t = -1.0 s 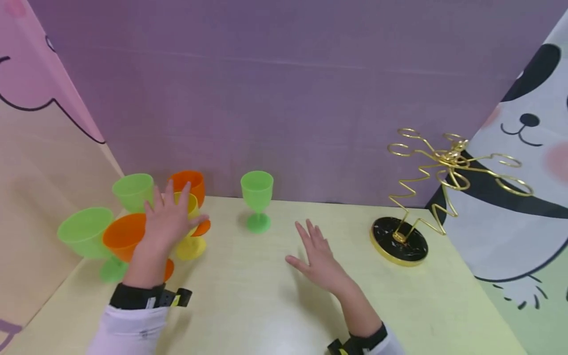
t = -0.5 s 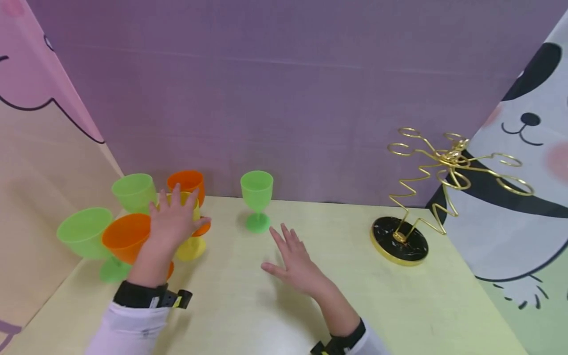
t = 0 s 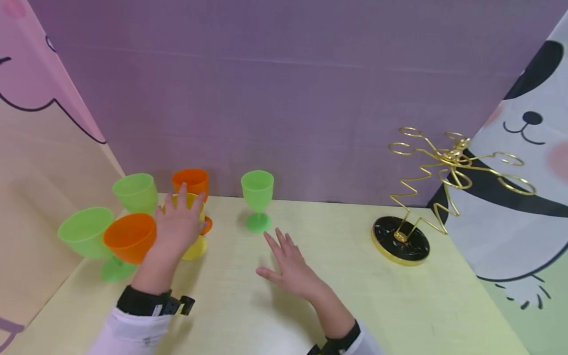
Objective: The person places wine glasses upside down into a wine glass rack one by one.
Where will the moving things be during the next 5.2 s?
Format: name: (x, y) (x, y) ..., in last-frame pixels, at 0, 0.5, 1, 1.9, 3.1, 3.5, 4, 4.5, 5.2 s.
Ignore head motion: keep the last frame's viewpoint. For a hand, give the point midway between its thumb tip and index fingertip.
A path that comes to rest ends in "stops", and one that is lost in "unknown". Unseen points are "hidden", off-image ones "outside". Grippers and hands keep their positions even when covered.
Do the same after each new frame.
yellow plastic wine glass: (190, 219) (193, 225) (205, 218) (237, 211) (276, 229) (281, 237) stops
left hand: (205, 209) (209, 216) (218, 209) (218, 197) (259, 221) (271, 231) (274, 232) stops

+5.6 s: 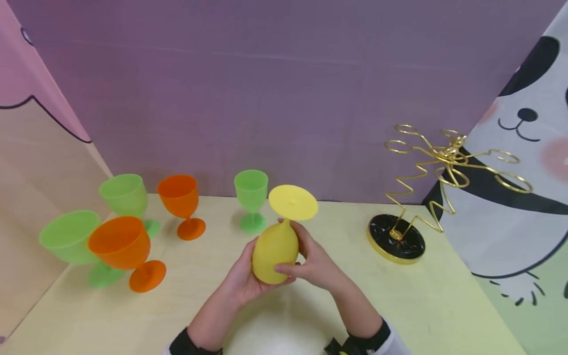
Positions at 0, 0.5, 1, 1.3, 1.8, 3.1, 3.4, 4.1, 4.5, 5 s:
yellow plastic wine glass: (279, 243) (282, 244) (286, 242) (302, 229) (331, 212) (402, 193) (410, 194) (413, 201) (416, 205) (419, 212)
left hand: (272, 235) (275, 238) (266, 232) (225, 213) (173, 207) (152, 218) (150, 220) (150, 223) stops
right hand: (280, 241) (284, 241) (289, 238) (304, 226) (333, 211) (403, 190) (410, 190) (415, 197) (418, 203) (420, 209)

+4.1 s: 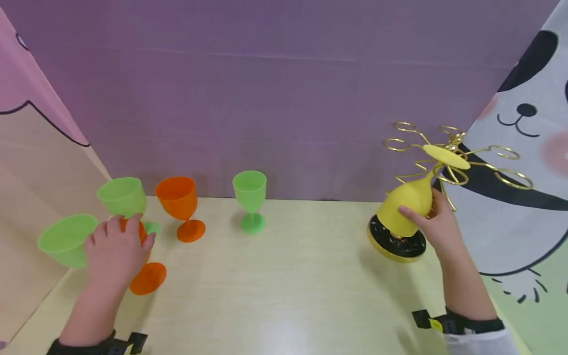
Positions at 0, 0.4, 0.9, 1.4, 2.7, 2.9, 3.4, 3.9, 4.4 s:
yellow plastic wine glass: (413, 199) (415, 203) (418, 210) (427, 213) (436, 217) stops
orange plastic wine glass: (130, 248) (130, 248) (130, 248) (130, 248) (146, 246) stops
left hand: (149, 226) (148, 227) (149, 227) (150, 228) (163, 227) stops
right hand: (414, 195) (418, 201) (420, 207) (430, 212) (442, 221) (448, 218) (479, 200) (511, 134) (469, 122)

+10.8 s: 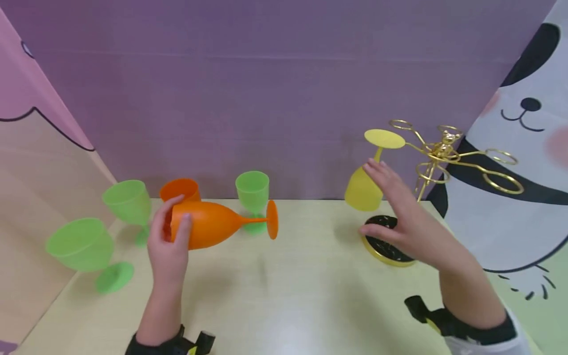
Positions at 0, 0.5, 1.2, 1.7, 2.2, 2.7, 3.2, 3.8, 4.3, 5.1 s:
orange plastic wine glass: (213, 224) (254, 235) (262, 236) (273, 250) (285, 265) (288, 269) (288, 270) (288, 269) (287, 268) (301, 249)
left hand: (187, 204) (225, 213) (245, 223) (271, 235) (281, 249) (281, 255) (282, 255) (283, 255) (282, 254) (245, 231)
right hand: (362, 197) (347, 227) (326, 238) (304, 244) (288, 266) (288, 275) (285, 278) (285, 275) (285, 273) (297, 254)

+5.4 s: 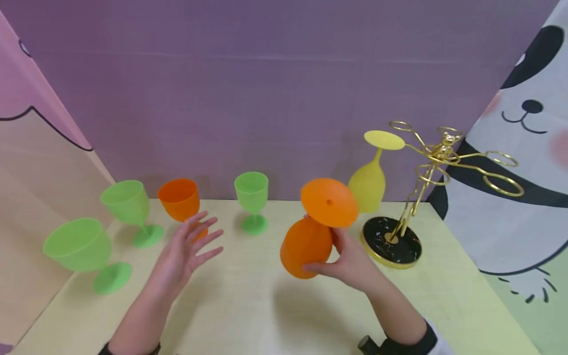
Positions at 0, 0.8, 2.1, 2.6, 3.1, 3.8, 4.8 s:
orange plastic wine glass: (311, 238) (358, 203) (391, 195) (398, 198) (400, 200) (401, 211) (409, 219)
left hand: (203, 215) (110, 195) (113, 211) (108, 221) stops
right hand: (309, 240) (357, 198) (390, 187) (398, 188) (401, 191) (402, 204) (408, 214)

